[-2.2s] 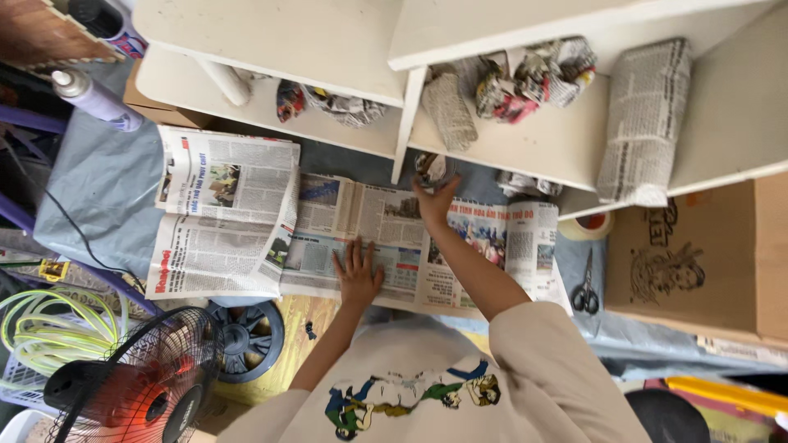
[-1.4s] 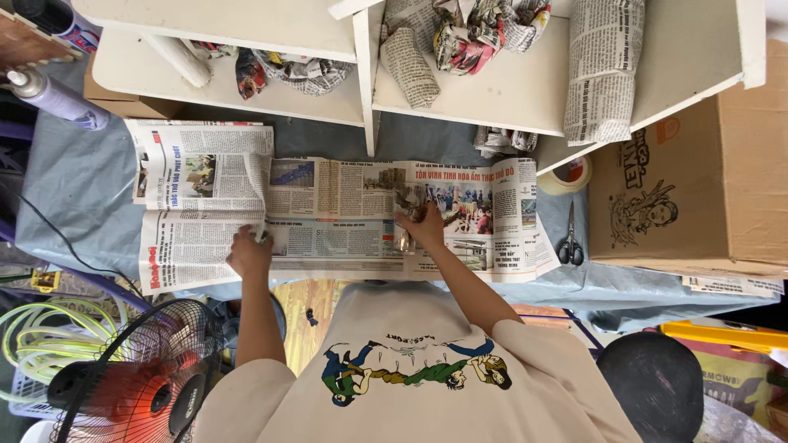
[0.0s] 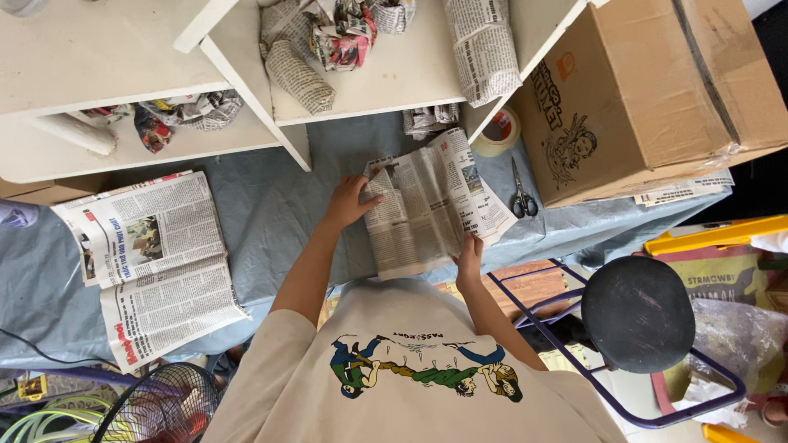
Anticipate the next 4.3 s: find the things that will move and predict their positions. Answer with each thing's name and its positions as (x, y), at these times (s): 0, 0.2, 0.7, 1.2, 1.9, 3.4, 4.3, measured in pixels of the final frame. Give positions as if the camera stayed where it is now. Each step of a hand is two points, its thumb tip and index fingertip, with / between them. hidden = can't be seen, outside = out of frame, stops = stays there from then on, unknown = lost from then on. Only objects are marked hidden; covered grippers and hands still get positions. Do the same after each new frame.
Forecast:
newspaper sheet with orange headline: (428, 207) (433, 204) (408, 201) (377, 207) (361, 211) (358, 195) (358, 195)
left hand: (387, 196)/(372, 175) (387, 201)/(370, 184) (360, 223)/(347, 217) (351, 239)/(345, 248) (338, 248)/(303, 251) (344, 215)/(350, 216) (345, 202)/(342, 218)
right hand: (468, 232)/(468, 229) (470, 244)/(487, 234) (394, 254)/(394, 229) (401, 249)/(398, 234) (393, 262)/(374, 227) (415, 204)/(425, 195) (383, 232)/(392, 200)

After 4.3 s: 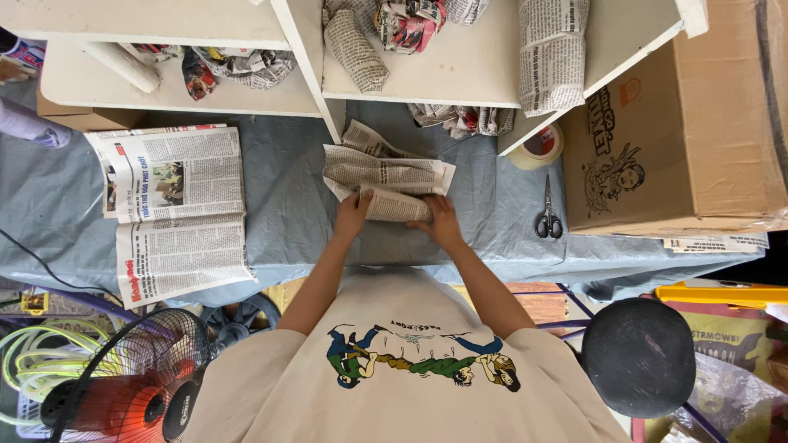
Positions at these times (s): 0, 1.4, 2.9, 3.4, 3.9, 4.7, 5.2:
newspaper sheet with orange headline: (388, 182) (390, 173) (398, 163) (391, 182) (400, 208) (486, 146) (516, 16)
crumpled newspaper bundle with yellow spot: (465, 10) (465, 10) (465, 10) (465, 10) (465, 10) (465, 10) outside
left hand: (374, 187)/(366, 202) (375, 181)/(369, 183) (394, 142)/(389, 148) (371, 171)/(362, 161) (396, 163)/(397, 157) (491, 22)/(500, 33) (455, 4)/(459, 2)
right hand: (404, 224)/(420, 194) (394, 211)/(401, 179) (395, 189)/(408, 139) (381, 192)/(401, 155) (397, 204)/(400, 183) (492, 130)/(489, 105) outside

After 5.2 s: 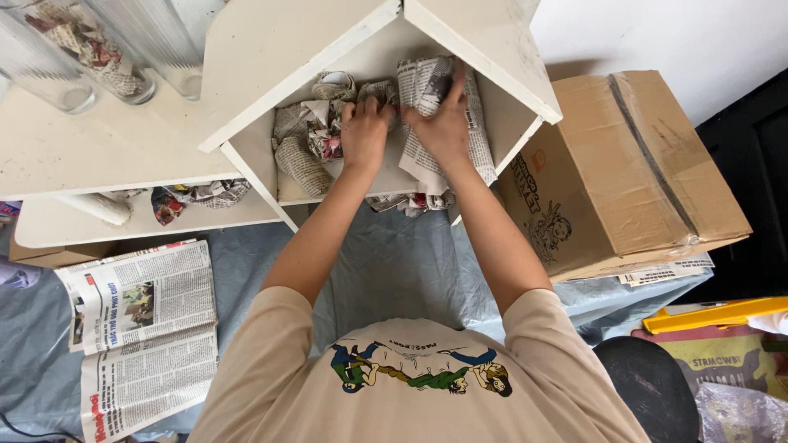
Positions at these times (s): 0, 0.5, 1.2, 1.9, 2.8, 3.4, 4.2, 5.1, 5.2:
newspaper sheet with orange headline: (427, 123) (408, 117) (402, 126) stops
crumpled newspaper bundle with red print: (324, 130) (324, 130) (297, 129) (337, 141) (327, 139) stops
left hand: (380, 120)/(383, 118) (370, 120)/(372, 120) (365, 115)/(361, 104) (342, 93)/(332, 85) (401, 142)/(407, 142) (383, 186)/(384, 172) (311, 190)/(307, 172) (334, 287)/(332, 272) (337, 292)/(339, 280)
right hand: (404, 108)/(466, 57) (386, 124)/(422, 73) (377, 123)/(405, 71) (373, 129)/(355, 92) (399, 172)/(408, 133) (388, 170)/(401, 136) (324, 161)/(330, 132) (374, 217)/(372, 214) (372, 207)/(371, 202)

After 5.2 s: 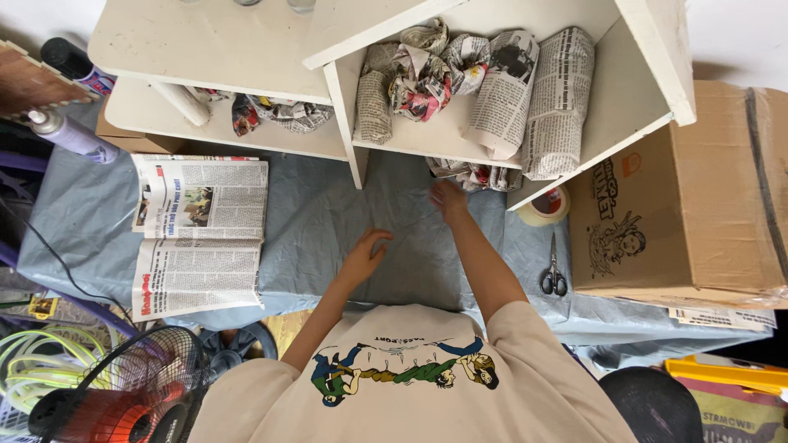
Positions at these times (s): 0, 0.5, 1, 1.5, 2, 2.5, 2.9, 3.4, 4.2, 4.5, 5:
newspaper sheet with blue headline: (199, 236) (198, 226) (281, 227) (350, 233) (400, 246) (388, 246) (394, 238) (396, 216) (379, 250) (382, 241) (388, 250)
left hand: (384, 247)/(388, 236) (268, 247)/(241, 230) (307, 280)/(311, 269) (314, 303)/(316, 290) (335, 282)/(329, 260) (322, 239)/(325, 239) (312, 244)/(311, 248) (298, 234)/(289, 240) (270, 284)/(271, 287) (239, 258)/(236, 266) (226, 224)/(219, 226)
right hand: (438, 172)/(437, 167) (417, 201)/(413, 202) (379, 226)/(376, 225) (436, 247)/(440, 240) (492, 285)/(492, 280) (453, 243)/(453, 245) (472, 245)/(472, 246) (495, 240)/(504, 233) (484, 273)/(485, 273) (526, 257)/(536, 258) (463, 237)/(489, 216)

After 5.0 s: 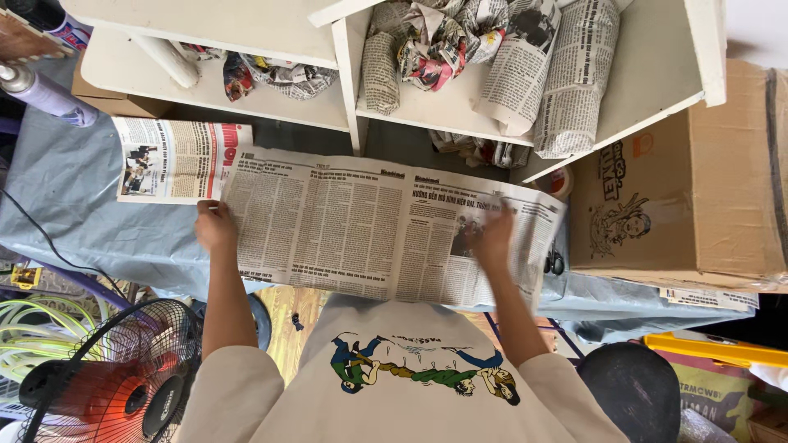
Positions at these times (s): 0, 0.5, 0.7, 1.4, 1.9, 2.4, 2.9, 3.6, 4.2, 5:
newspaper sheet with blue headline: (392, 229) (380, 230) (376, 231) (364, 233) (364, 233) (364, 233) (376, 231) (396, 233) (449, 239) (463, 249)
tall ribbed clear glass: hidden hidden hidden hidden outside (385, 203) (407, 225) (405, 233) hidden hidden
left hand: (222, 198)/(214, 200) (205, 200)/(199, 203) (196, 196)/(187, 193) unknown
right hand: (469, 217)/(496, 196) (490, 230)/(513, 208) (497, 228)/(520, 209) (413, 209)/(421, 181) (406, 215)/(409, 189) (362, 238)/(380, 183) (385, 226)/(414, 224) (379, 223)/(408, 222) (435, 237)/(424, 236) (420, 288)/(434, 269)

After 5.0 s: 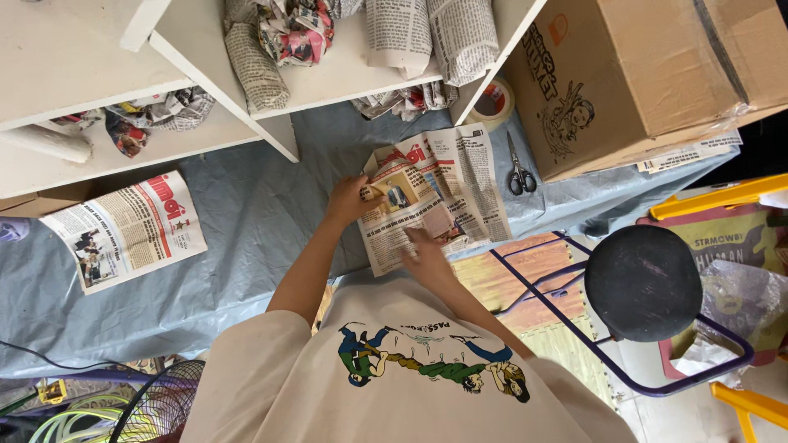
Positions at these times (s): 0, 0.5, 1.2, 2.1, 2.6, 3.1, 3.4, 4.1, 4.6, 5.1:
newspaper sheet with blue headline: (428, 199) (414, 188) (420, 179) (427, 179) (427, 168) (432, 172) (438, 170) (448, 177) (450, 170) (458, 165)
left hand: (388, 199)/(371, 186) (382, 192)/(364, 183) (398, 186)/(381, 179) (409, 177)/(376, 159) (428, 173)/(394, 135) (427, 163)/(411, 155) (436, 151)/(420, 154) (436, 146)/(423, 144) (443, 139)/(416, 128) (462, 126)/(435, 130)
right hand: (403, 254)/(410, 231) (377, 254)/(397, 220) (394, 250)/(410, 211) (423, 228)/(436, 196) (415, 222)/(437, 180) (430, 213)/(437, 166) (426, 205)/(444, 166) (433, 194)/(446, 160) (428, 188)/(449, 151) (437, 177)/(458, 138)

